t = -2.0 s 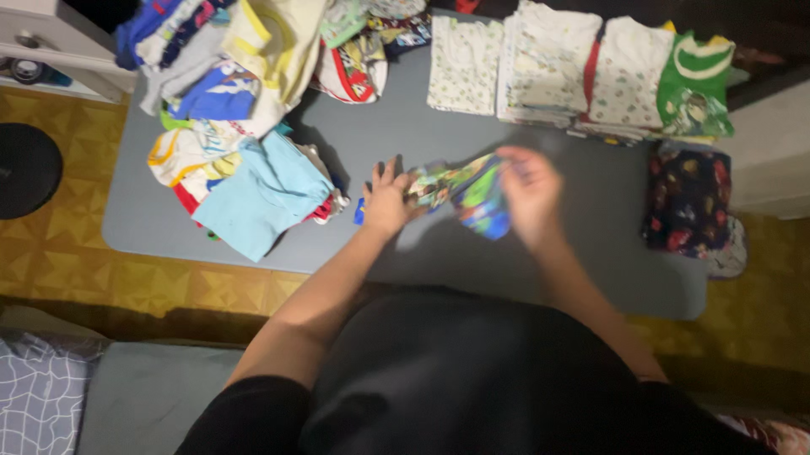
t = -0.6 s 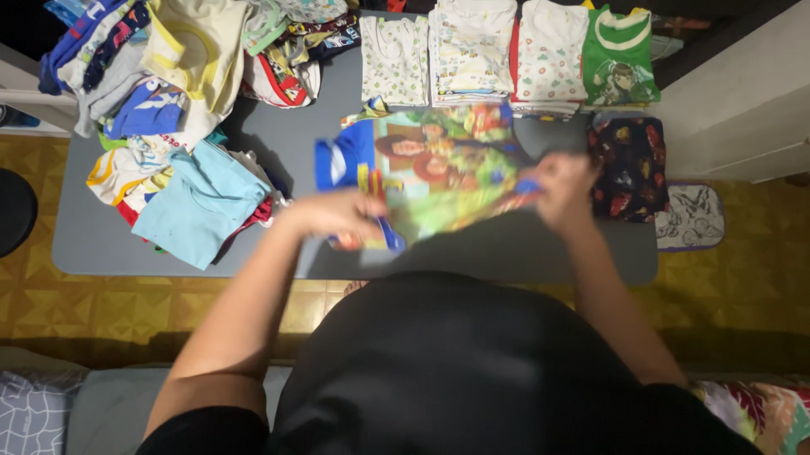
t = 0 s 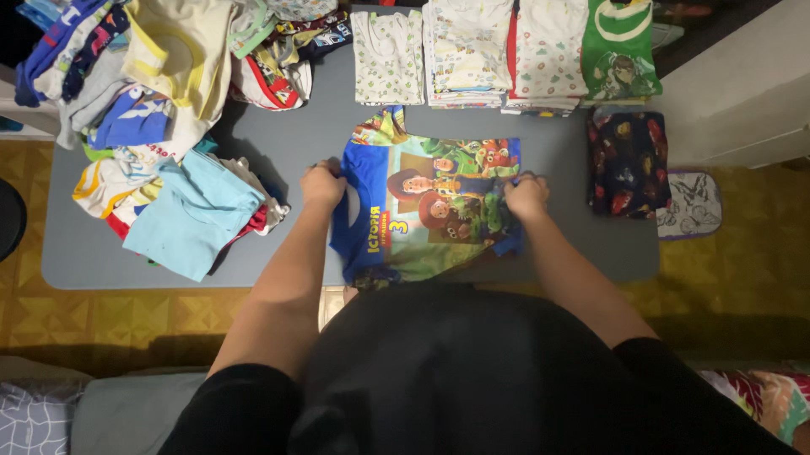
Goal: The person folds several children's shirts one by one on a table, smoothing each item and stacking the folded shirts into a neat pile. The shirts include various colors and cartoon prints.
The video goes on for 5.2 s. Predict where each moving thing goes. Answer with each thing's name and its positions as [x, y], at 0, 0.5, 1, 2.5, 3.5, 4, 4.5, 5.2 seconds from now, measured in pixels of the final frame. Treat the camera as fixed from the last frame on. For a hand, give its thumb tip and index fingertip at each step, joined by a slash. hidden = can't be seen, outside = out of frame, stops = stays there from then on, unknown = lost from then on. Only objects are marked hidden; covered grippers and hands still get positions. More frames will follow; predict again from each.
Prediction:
blue Toy Story shirt: [430, 206] [434, 164] [429, 154] [434, 186] [437, 212] [430, 210] [427, 211] [450, 207]
left hand: [345, 178]/[334, 169] [327, 113]/[330, 106] [335, 214]/[340, 210] [365, 214]/[370, 213] [366, 202]/[361, 193] [342, 186]/[335, 193] [358, 215]/[339, 212] [354, 183]/[352, 169]
right hand: [506, 182]/[522, 176] [541, 123]/[539, 116] [529, 199]/[530, 194] [413, 212]/[409, 204] [519, 202]/[522, 195] [527, 208]/[523, 193] [487, 211]/[498, 186] [534, 186]/[547, 163]

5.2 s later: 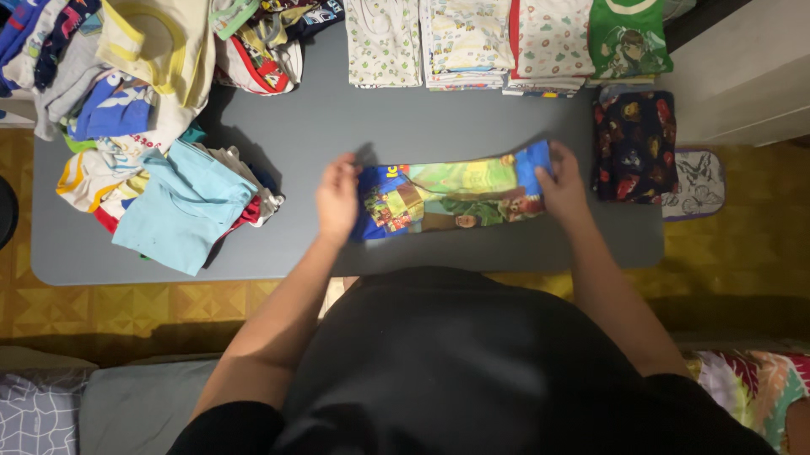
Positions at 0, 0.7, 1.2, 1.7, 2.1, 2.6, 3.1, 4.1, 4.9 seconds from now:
blue Toy Story shirt: [452, 193] [393, 195] [403, 192] [492, 150] outside [550, 33] [561, 21] stops
red Mickey shirt: [249, 211] [249, 211] [249, 211] [249, 211] [249, 211] [249, 211] [249, 211] [249, 211] [270, 192]
left hand: [351, 169]/[349, 154] [358, 179]/[356, 185] [364, 173]/[374, 196] [477, 155]/[492, 122] [562, 7]/outside [520, 68]/[510, 44] [566, 87]/[549, 54] [415, 186]/[404, 158] [301, 156]/[274, 127]
right hand: [538, 171]/[552, 147] [419, 199]/[427, 172] [425, 185]/[422, 173] [543, 142]/[529, 135] [630, 14]/outside [582, 65]/[605, 28] [536, 24]/[534, 1] [429, 175]/[420, 164] [353, 188]/[345, 180]

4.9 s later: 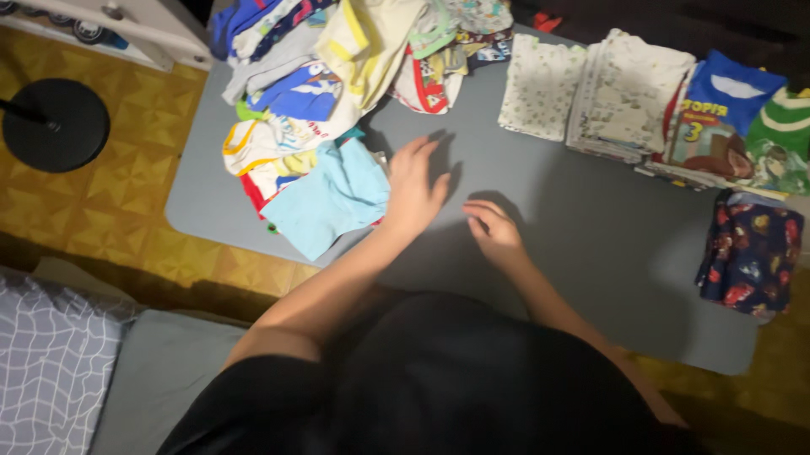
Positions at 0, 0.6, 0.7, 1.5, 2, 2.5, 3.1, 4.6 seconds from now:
light blue sleeveless shirt: [329, 196] [351, 189] [380, 175] [413, 174] [534, 217] [564, 292] [627, 193] [565, 233]
red Mickey shirt: [394, 201] [402, 192] [426, 161] [412, 168] [404, 173] stops
white shirt with pink and yellow print: hidden [399, 210] [426, 179] [436, 155] [443, 139] stops
left hand: [442, 181]/[429, 148] [334, 213]/[294, 214] [377, 222]/[334, 208] [411, 228]/[390, 206] [491, 241]/[490, 213] [567, 285]/[581, 278] [494, 206]/[505, 195] [470, 250]/[453, 209]
right hand: [471, 221]/[466, 210] [389, 194]/[398, 182] [426, 170]/[435, 157] [458, 189]/[456, 182] [582, 204]/[568, 182] [581, 293]/[577, 265] [701, 256]/[708, 260] [657, 291]/[660, 278]

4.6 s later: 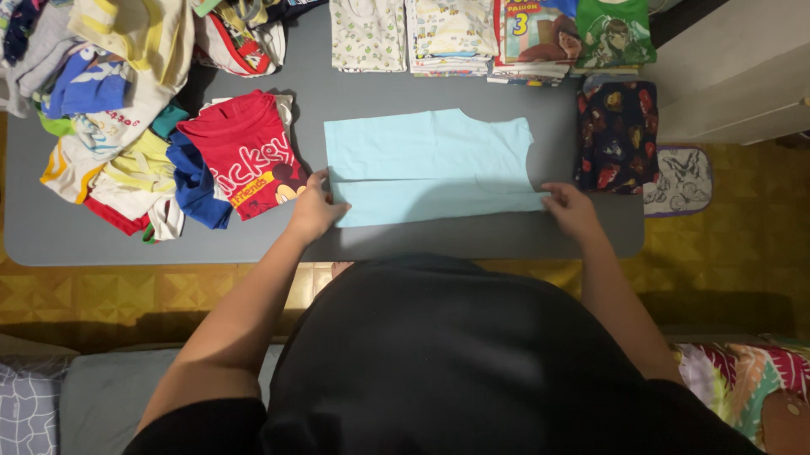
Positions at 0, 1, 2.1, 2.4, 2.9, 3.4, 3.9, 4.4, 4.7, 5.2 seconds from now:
light blue sleeveless shirt: [430, 168] [437, 175] [436, 191] [456, 189] [497, 182] [494, 183] [495, 183] [497, 176] [509, 135] [591, 106]
left hand: [346, 209]/[321, 174] [345, 144]/[339, 133] [346, 189]/[325, 170] [375, 193]/[362, 179] [418, 181]/[412, 163] [472, 184]/[476, 160] [459, 194]/[430, 171] [498, 209]/[517, 191] [463, 131]/[453, 124] [562, 117]/[555, 81]
right hand: [543, 201]/[545, 188] [530, 137]/[532, 131] [470, 186]/[490, 161] [395, 198]/[394, 185] [528, 177]/[522, 157] [516, 176]/[531, 142] [505, 174]/[508, 161] [513, 149]/[491, 154] [542, 135]/[512, 124] [617, 108]/[586, 92]

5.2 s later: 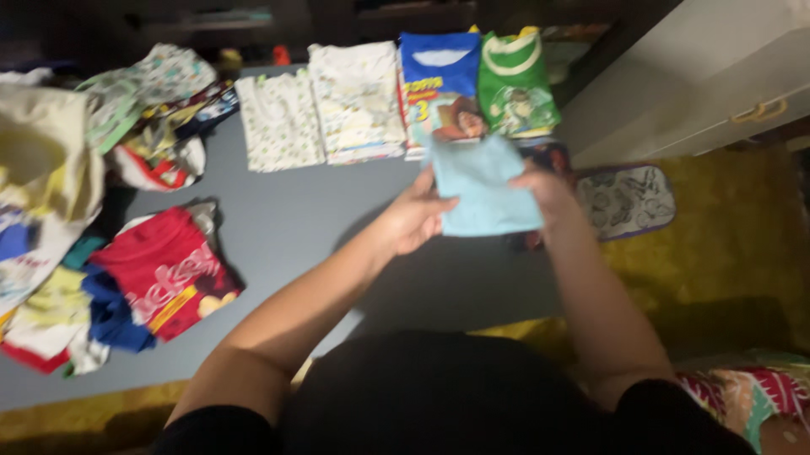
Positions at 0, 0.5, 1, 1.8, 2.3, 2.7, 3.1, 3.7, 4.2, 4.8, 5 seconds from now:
light blue sleeveless shirt: [483, 186] [528, 69] [522, 70] stops
red Mickey shirt: [165, 272] [165, 272] [165, 272] [165, 272] [165, 272] [165, 272] [165, 272] [179, 254] [192, 258] [264, 253] [338, 230]
left hand: [454, 203]/[449, 162] [508, 98]/[490, 84] [508, 113]/[512, 75] [524, 136]/[524, 96] [540, 146]/[525, 116] [483, 208]/[486, 177] [341, 268]/[327, 238] [183, 290]/[157, 295] [240, 318]/[227, 308] [263, 235]/[285, 235] [277, 223]/[289, 220]
right hand: [513, 181]/[487, 163] [551, 73]/[544, 70] [544, 67]/[552, 40] [531, 71]/[537, 46] [475, 76]/[477, 51] [500, 115]/[500, 114] [345, 272]/[339, 267] [232, 264]/[242, 250] [222, 244]/[238, 224] [297, 256]/[284, 257] [421, 209]/[394, 202]

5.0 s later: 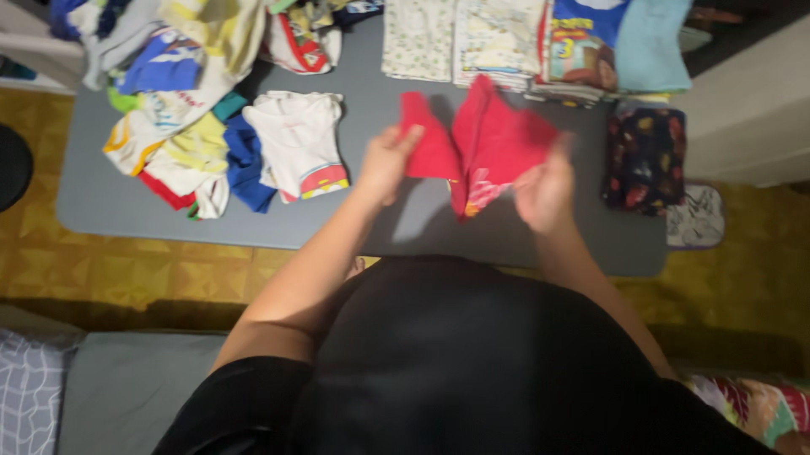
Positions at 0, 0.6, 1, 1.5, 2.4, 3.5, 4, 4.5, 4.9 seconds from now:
red Mickey shirt: [478, 145] [468, 159] [467, 168] [432, 166] [527, 94] [500, 173] [516, 103] [472, 166] [475, 166]
left hand: [417, 130]/[421, 133] [405, 195]/[402, 169] [412, 210]/[403, 200] [386, 184]/[396, 157] [352, 28]/[352, 21] [409, 147]/[407, 173] [402, 31]/[395, 38] [378, 195]/[367, 190] [382, 186]/[372, 186]
right hand: [555, 145]/[527, 135] [540, 183]/[541, 173] [453, 176]/[479, 168] [482, 191]/[464, 169] [673, 140]/[690, 130] [572, 197]/[577, 193] [655, 108]/[652, 92] [549, 225]/[545, 217] [548, 237]/[546, 227]

